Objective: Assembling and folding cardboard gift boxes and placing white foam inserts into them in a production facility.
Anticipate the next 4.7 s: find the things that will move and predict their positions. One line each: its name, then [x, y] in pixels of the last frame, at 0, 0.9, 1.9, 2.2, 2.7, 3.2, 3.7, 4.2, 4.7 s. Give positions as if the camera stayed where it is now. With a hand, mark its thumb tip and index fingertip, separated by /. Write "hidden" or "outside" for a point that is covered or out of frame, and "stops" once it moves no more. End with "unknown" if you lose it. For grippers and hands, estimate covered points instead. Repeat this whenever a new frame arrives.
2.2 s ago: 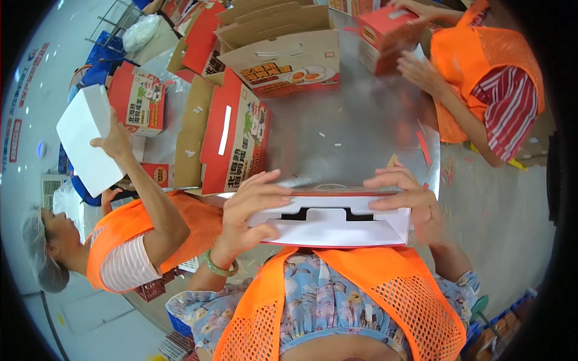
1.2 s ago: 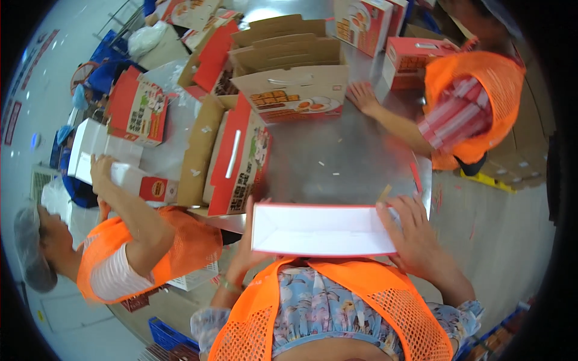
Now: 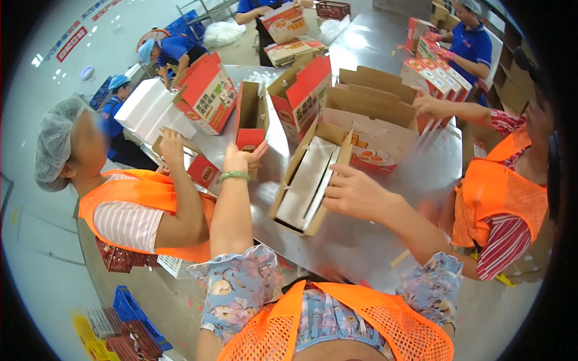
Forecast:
red and tan cardboard gift box: [252, 117] [259, 176] stops
red and tan cardboard gift box: [310, 178] [393, 209] [405, 211] [401, 207] [400, 224] [415, 231] stops
red and tan cardboard gift box: [197, 165] [197, 165] [341, 174] [477, 189] stops
left hand: [231, 140]/[250, 141] [358, 207]/[344, 176] [261, 208]/[268, 194] [358, 208]/[347, 181] [360, 243]/[350, 220] [370, 227]/[372, 215] [366, 208]/[374, 188] [376, 242]/[386, 237] [382, 239]/[394, 239]
right hand: [336, 203]/[336, 203] [338, 256]/[340, 246] [347, 199]/[345, 189] [410, 272]/[439, 266] [418, 267]/[429, 254] [415, 263]/[427, 253] [429, 259]/[448, 241] [407, 263]/[409, 252] [406, 266]/[411, 265]

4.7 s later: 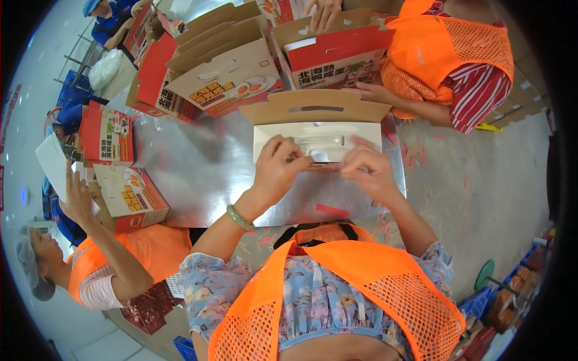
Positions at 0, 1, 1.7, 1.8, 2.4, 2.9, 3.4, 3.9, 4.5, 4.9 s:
red and tan cardboard gift box: [316, 137] [309, 144] [307, 145] [303, 145] [309, 141] [314, 143] [315, 142] [316, 138] [316, 142] [317, 144]
left hand: [300, 163]/[311, 156] [311, 158]/[306, 150] [305, 164]/[316, 148] [303, 166]/[315, 155] [306, 164]/[311, 159] [297, 171]/[294, 160] [291, 164]/[304, 141] [289, 167]/[304, 145] [310, 173]/[314, 124] [313, 170]/[318, 123]
right hand: [343, 176]/[348, 172] [316, 140]/[321, 132] [319, 156]/[312, 138] [317, 160]/[314, 143] [321, 156]/[311, 131] [322, 167]/[316, 149] [324, 165]/[316, 150] [326, 161]/[319, 151] [336, 199]/[331, 178] [320, 175]/[317, 156]

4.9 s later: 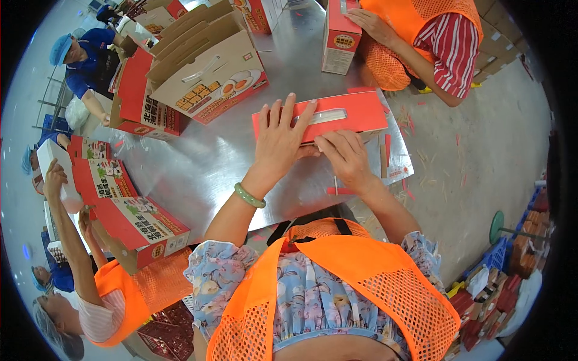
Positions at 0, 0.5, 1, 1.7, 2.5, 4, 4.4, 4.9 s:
red and tan cardboard gift box: [142, 231] [142, 231] [142, 231] [142, 231] [142, 231] [261, 163] [265, 159] [284, 169]
red and tan cardboard gift box: [321, 119] [321, 120] [320, 123] [321, 119] [345, 86] [340, 74] stops
left hand: [318, 151]/[314, 101] [325, 155]/[317, 102] [324, 160]/[315, 104] [335, 139]/[311, 98] [284, 187]/[277, 173] [237, 226]/[257, 197] [174, 154]/[185, 137] [224, 177]/[211, 167]
right hand: [326, 153]/[321, 134] [330, 150]/[329, 138] [332, 154]/[327, 142] [338, 139]/[319, 100] [381, 107]/[399, 67] [298, 150]/[268, 138] [342, 180]/[344, 158] [359, 174]/[339, 168]

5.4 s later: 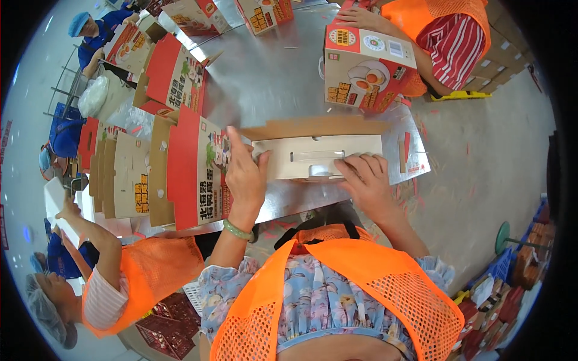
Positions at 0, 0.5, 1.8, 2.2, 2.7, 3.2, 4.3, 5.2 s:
left hand: [266, 155]/[233, 132] [301, 178]/[309, 172] [318, 180]/[325, 149] [313, 177]/[319, 164] [296, 174]/[298, 155] [298, 175]/[299, 152] [287, 170]/[304, 154] [298, 187]/[304, 158]
right hand: [347, 180]/[340, 167] [343, 199]/[338, 193] [342, 132]/[344, 127] [332, 175]/[318, 146] [334, 177]/[318, 156] [354, 228]/[346, 220] [344, 171]/[339, 154] [340, 184]/[334, 165]

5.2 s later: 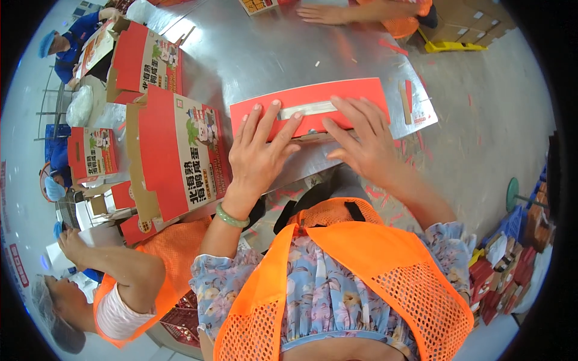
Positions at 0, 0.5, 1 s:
red and tan cardboard gift box: [309, 112] [315, 103] [317, 97]
left hand: [295, 150]/[297, 115] [313, 129]/[303, 77] [317, 129]/[303, 75]
right hand: [343, 140]/[333, 118] [328, 127]/[320, 109] [331, 131]/[325, 120]

